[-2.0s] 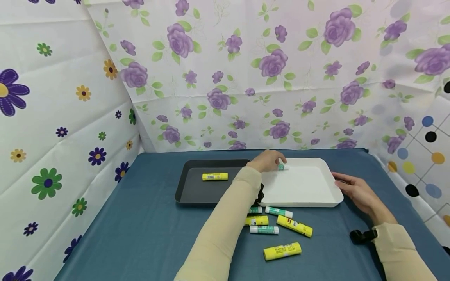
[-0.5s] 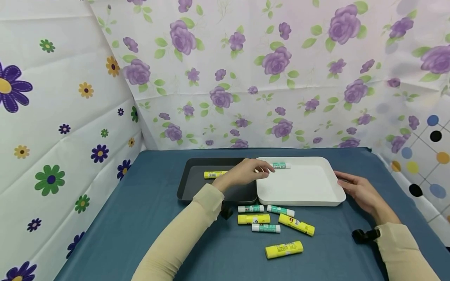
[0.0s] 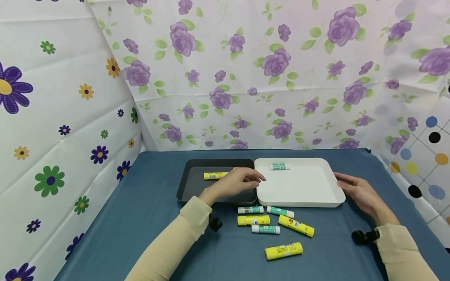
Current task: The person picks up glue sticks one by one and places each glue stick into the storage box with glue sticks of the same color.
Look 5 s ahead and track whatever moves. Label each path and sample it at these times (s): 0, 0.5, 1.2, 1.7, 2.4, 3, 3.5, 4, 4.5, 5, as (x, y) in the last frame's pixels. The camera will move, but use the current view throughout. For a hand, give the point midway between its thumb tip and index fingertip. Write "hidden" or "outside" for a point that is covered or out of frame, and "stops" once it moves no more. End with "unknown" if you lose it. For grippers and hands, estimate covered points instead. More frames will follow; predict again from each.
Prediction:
yellow glue stick: (284, 251) (284, 251) (284, 251) (284, 251) (284, 251) (284, 251) (284, 251) (285, 251) (282, 245) (279, 233)
left hand: (258, 181) (255, 190) (259, 203) (266, 216) (276, 236) (280, 243) (282, 250) (283, 249) (281, 242) (276, 230)

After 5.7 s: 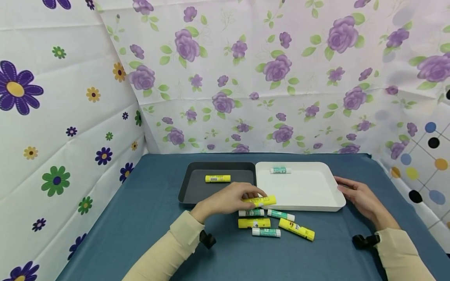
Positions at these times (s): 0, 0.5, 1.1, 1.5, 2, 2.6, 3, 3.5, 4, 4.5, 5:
yellow glue stick: (259, 202) (244, 184) (237, 171) (235, 165) (236, 163) (238, 165) (239, 167) (241, 169) (240, 171) stops
left hand: (258, 199) (242, 181) (235, 170) (233, 164) (235, 162) (236, 164) (237, 165) (238, 168) stops

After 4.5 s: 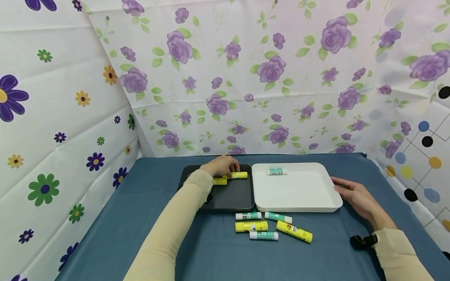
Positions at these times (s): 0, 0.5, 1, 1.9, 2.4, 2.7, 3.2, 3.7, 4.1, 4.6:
left hand: (233, 174) (233, 173) (234, 169) (239, 169) (244, 178) (244, 185) (247, 198) (254, 216) (256, 222) (259, 228)

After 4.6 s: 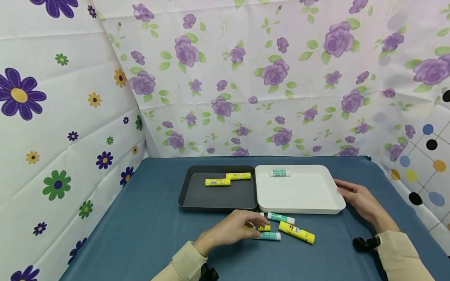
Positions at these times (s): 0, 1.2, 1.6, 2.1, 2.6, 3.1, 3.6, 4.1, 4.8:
green and white glue stick: (266, 236) (267, 236) (267, 239) (268, 242) (268, 245) (268, 246) (269, 243) (268, 234) (269, 231)
left hand: (262, 227) (263, 232) (263, 234) (263, 237) (264, 242) (264, 244) (265, 241) (263, 230) (263, 227)

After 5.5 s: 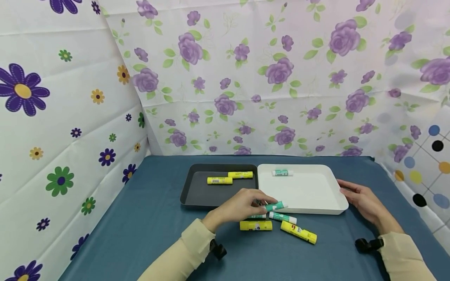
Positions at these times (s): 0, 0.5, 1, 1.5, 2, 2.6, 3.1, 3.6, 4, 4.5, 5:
green and white glue stick: (273, 207) (275, 199) (277, 186) (280, 174) (286, 170) (291, 169) (293, 173) (286, 173) (284, 173) (282, 176) (282, 177)
left hand: (268, 205) (270, 197) (272, 184) (275, 174) (281, 169) (286, 169) (287, 173) (281, 172) (279, 171) (276, 171) (275, 171)

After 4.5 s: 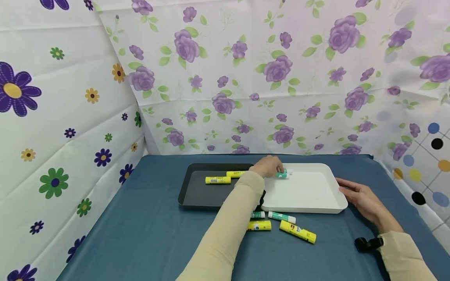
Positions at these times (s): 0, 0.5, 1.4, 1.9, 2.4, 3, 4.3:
left hand: (274, 170) (274, 170) (275, 170) (275, 170) (271, 171) (275, 184) (253, 210)

